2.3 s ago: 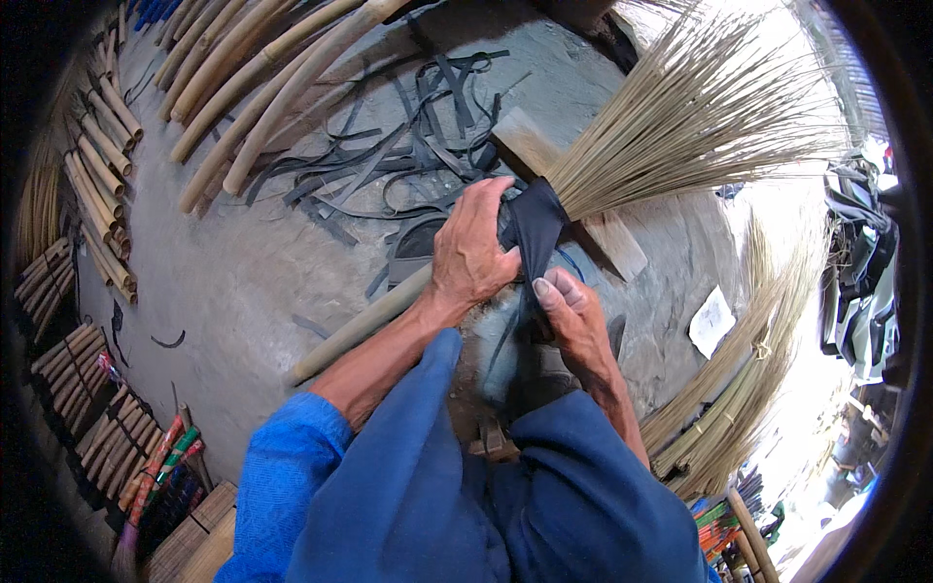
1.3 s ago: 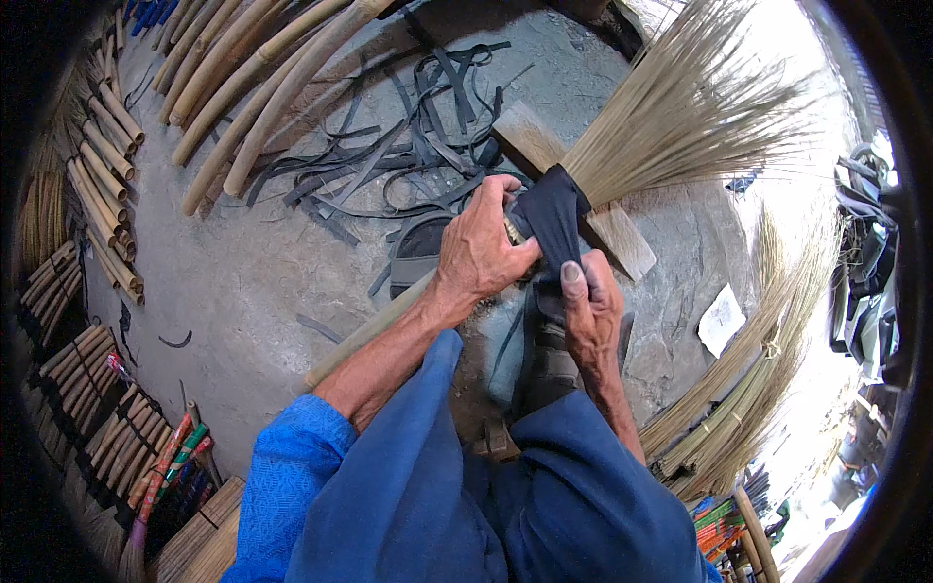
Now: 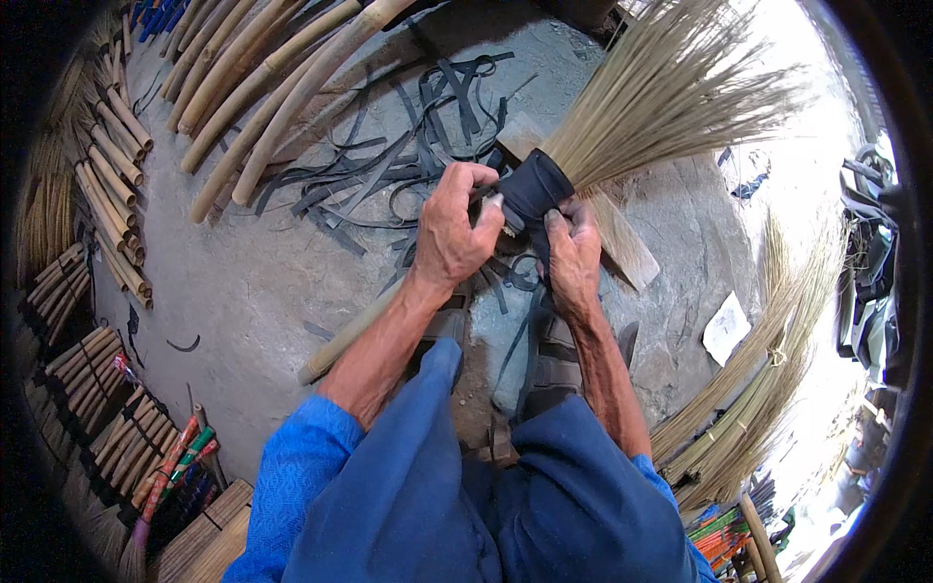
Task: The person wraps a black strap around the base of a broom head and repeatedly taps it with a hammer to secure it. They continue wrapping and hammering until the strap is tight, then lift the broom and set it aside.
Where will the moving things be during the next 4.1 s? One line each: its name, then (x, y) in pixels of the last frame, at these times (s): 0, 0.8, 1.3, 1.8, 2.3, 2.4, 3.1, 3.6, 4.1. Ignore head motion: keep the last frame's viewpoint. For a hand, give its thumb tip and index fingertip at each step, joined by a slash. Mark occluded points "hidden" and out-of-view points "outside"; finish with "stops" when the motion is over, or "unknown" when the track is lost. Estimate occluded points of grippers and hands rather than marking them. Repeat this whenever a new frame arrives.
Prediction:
straw broom with bamboo handle: (569, 160) (606, 191) (606, 191) (604, 192) (598, 177) (585, 161) (599, 199) (596, 187) (595, 188)
wide black rubber strap: (535, 189) (577, 228) (569, 228) (569, 232) (558, 212) (546, 197) (556, 221) stops
left hand: (500, 212)/(487, 177) (550, 252)/(520, 208) (552, 251)/(525, 210) (534, 241)/(537, 221) (504, 210)/(504, 200) (500, 192)/(495, 178) (537, 259)/(506, 216) (543, 252)/(503, 216) (513, 246)/(514, 232)
right hand: (553, 218)/(550, 217) (612, 255)/(597, 276) (596, 294)/(580, 322) (601, 296)/(581, 311) (586, 249)/(582, 272) (568, 224)/(570, 249) (551, 229)/(559, 259) (566, 255)/(552, 277) (584, 259)/(574, 265)

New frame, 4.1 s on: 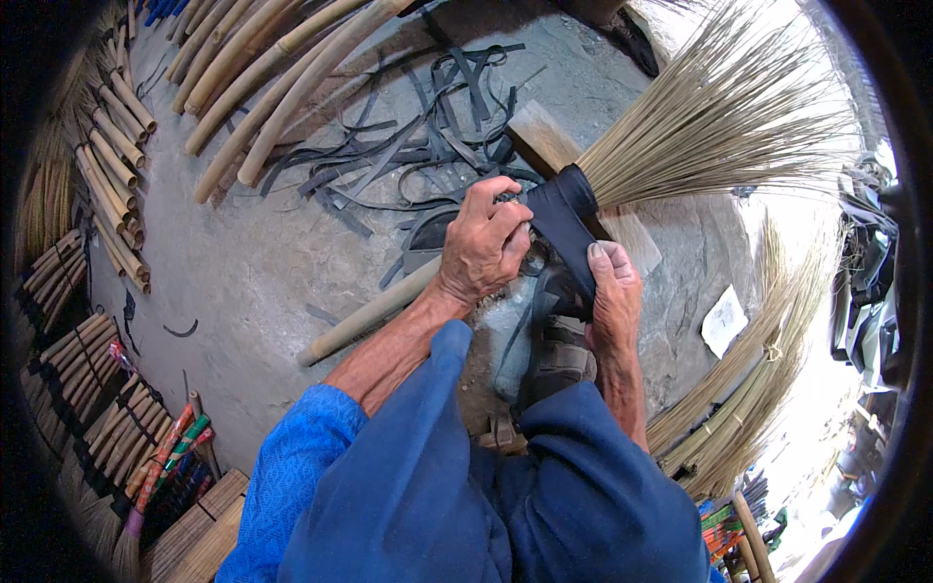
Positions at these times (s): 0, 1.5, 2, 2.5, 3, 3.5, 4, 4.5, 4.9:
straw broom with bamboo handle: (602, 175) (609, 178) (581, 150) (582, 150) (577, 147) (608, 159) (618, 161) (604, 144) (609, 171)
wide black rubber strap: (563, 211) (569, 212) (540, 176) (540, 186) (538, 182) (569, 187) (572, 192) (560, 172) (566, 191)
left hand: (521, 229)/(523, 215) (527, 235)/(531, 222) (515, 226)/(492, 200) (507, 227)/(489, 212) (513, 218)/(487, 175) (539, 228)/(526, 175) (541, 225)/(548, 206) (505, 188)/(502, 179) (535, 235)/(515, 192)
right hand: (590, 244)/(580, 250) (597, 235)/(589, 245) (545, 186)/(561, 215) (557, 204)/(545, 221) (551, 218)/(547, 244) (581, 208)/(566, 224) (584, 234)/(569, 233) (571, 191)/(570, 214) (569, 200)/(578, 228)

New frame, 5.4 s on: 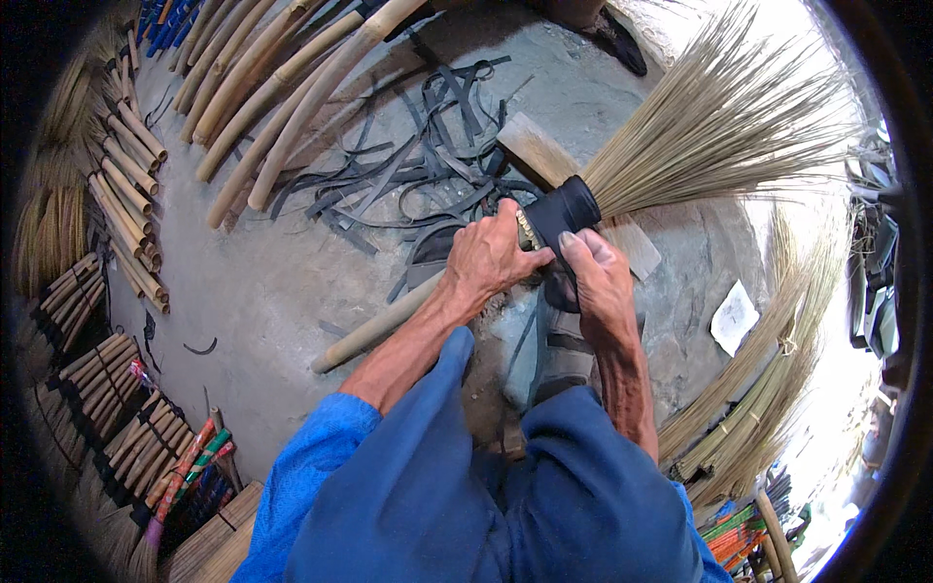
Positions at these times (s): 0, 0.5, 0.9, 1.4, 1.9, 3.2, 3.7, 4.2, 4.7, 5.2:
straw broom with bamboo handle: (602, 188) (600, 181) (590, 169) (591, 172) (595, 170) (581, 162) (583, 162) (593, 173) (596, 167) (593, 162)
wide black rubber strap: (561, 214) (559, 213) (550, 201) (552, 204) (555, 200) (544, 192) (545, 198) (552, 204) (551, 200) (547, 197)
left hand: (546, 250)/(511, 212) (524, 241)/(534, 227) (495, 211)/(495, 205) (520, 236)/(490, 204) (522, 242)/(527, 225) (521, 235)/(503, 193) (508, 242)/(509, 231) (520, 251)/(505, 224) (520, 242)/(499, 219) (516, 241)/(497, 201)
right hand: (562, 231)/(564, 260) (577, 244)/(564, 251) (552, 224)/(557, 240) (561, 227)/(564, 256) (558, 238)/(553, 248) (543, 240)/(541, 256) (537, 240)/(539, 251) (536, 239)/(552, 252) (544, 247)/(551, 274) (549, 236)/(549, 259)

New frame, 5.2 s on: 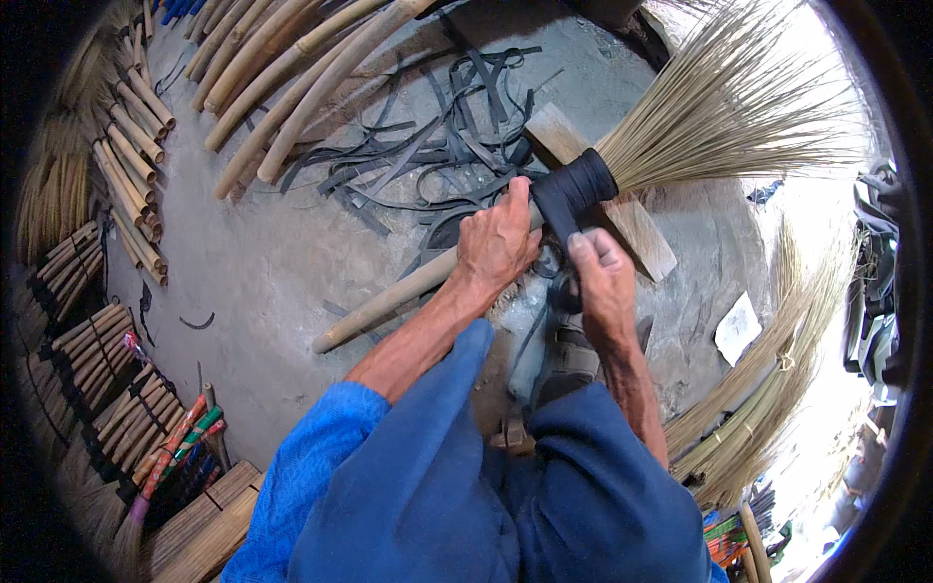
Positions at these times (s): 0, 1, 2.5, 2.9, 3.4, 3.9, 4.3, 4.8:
straw broom with bamboo handle: (618, 160) (631, 184) (620, 159) (609, 146) (631, 175) stops
wide black rubber strap: (571, 191) (585, 204) (575, 187) (566, 175) (593, 195) (585, 198) stops
left hand: (533, 233)/(519, 190) (545, 249)/(546, 225) (540, 220)/(523, 190) (540, 211)/(521, 183) (549, 185)/(543, 197) (534, 175)/(531, 186) (556, 193)/(541, 183) (565, 210)/(544, 182)
right hand: (571, 230)/(569, 253) (561, 231)/(575, 245) (560, 225)/(571, 248) (553, 213)/(568, 236) (562, 218)/(571, 239) (580, 217)/(579, 235) (572, 219)/(571, 238) (573, 220)/(569, 235)

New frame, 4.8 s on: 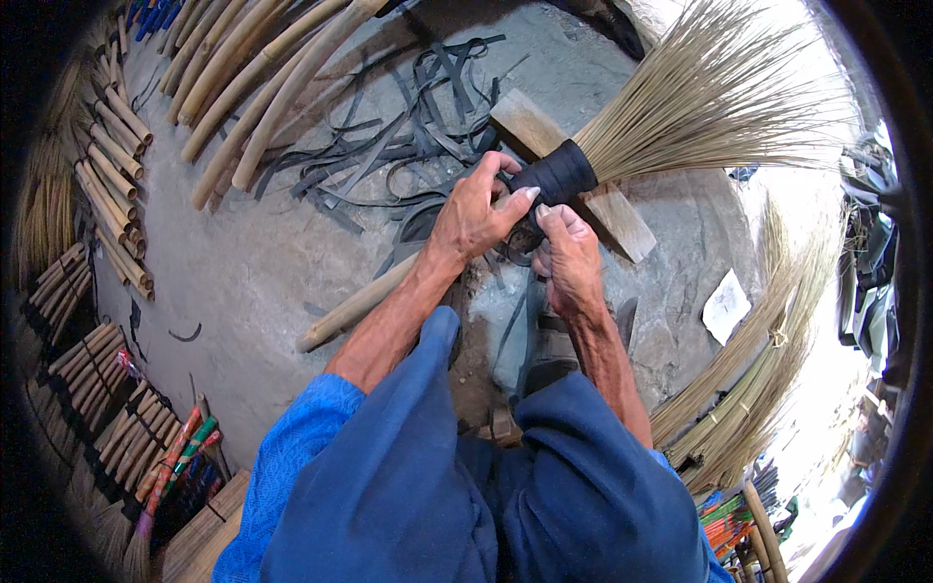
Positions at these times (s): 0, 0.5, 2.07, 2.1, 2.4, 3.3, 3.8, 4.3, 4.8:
wide black rubber strap: (554, 176) (544, 174) (555, 173) (556, 173) (563, 176) (570, 179) (576, 164) (593, 160) (576, 172)
hammer with black handle: hidden (605, 355) (605, 355) (605, 355) (605, 355) (605, 355) (605, 355) (605, 355) (604, 333)
left hand: (534, 195)/(513, 169) (532, 200)/(517, 170) (542, 199)/(518, 166) (543, 199)/(519, 166) (546, 204)/(524, 169) (561, 215)/(534, 169) (560, 222)/(557, 186) (547, 204)/(545, 184) (554, 203)/(548, 187)
right hand: (544, 205)/(540, 220) (536, 216)/(533, 237) (736, 318)/(736, 321) (737, 319)/(736, 322) (717, 298)/(715, 294) (570, 210)/(584, 197) (567, 209)/(578, 187) (555, 196)/(565, 177) (599, 358)/(616, 345)

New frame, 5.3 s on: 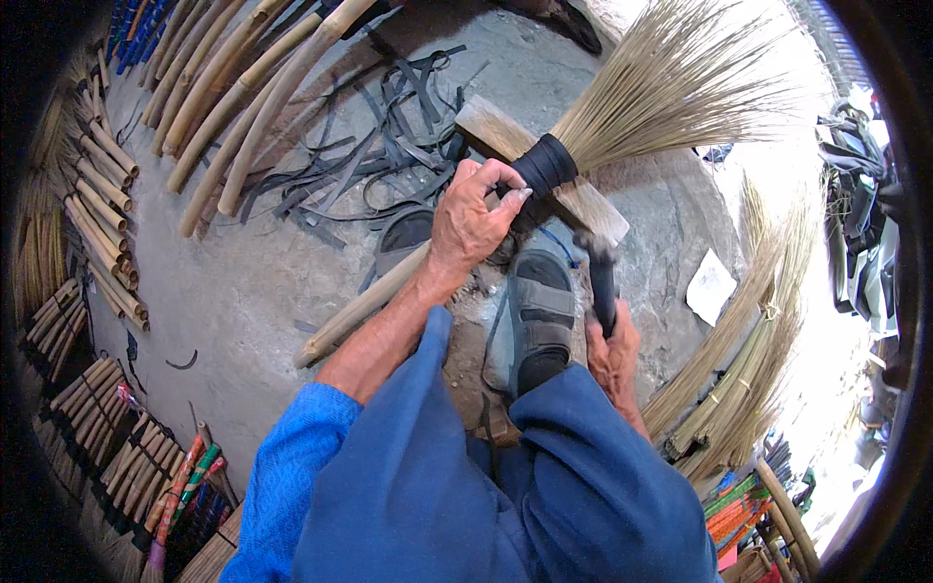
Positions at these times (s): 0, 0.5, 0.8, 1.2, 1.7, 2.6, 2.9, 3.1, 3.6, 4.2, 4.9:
straw broom with bamboo handle: (576, 143) (574, 140) (573, 138) (575, 140) (575, 140) (577, 142) (579, 140) (578, 141) (581, 137) (579, 140) (520, 126)
wide black rubber strap: (541, 166) (543, 157) (544, 157) (539, 163) (533, 164) (537, 170) (534, 171) (536, 170) (532, 169) (533, 164) (475, 159)
hammer with black handle: (602, 284) (582, 227) (573, 219) (574, 229) (567, 209) (574, 234) (632, 314) (613, 337) (605, 323) stops
left hand: (522, 195)/(512, 184) (524, 194)/(515, 180) (523, 194)/(514, 176) (529, 201)/(502, 165) (525, 204)/(501, 164) (526, 206)/(498, 165) (521, 205)/(505, 160) (515, 210)/(515, 161) (484, 212)/(489, 162) (493, 201)/(528, 151) (458, 201)/(452, 160)
right hand: (593, 320)/(600, 308) (577, 268)/(588, 238) (583, 256)/(590, 235) (587, 261)/(595, 232) (587, 246)/(592, 228) (583, 279)/(594, 258) (610, 332)/(609, 340) (592, 370)/(587, 379) (579, 418)/(580, 420) (585, 444)/(587, 441) (665, 514)/(663, 510)

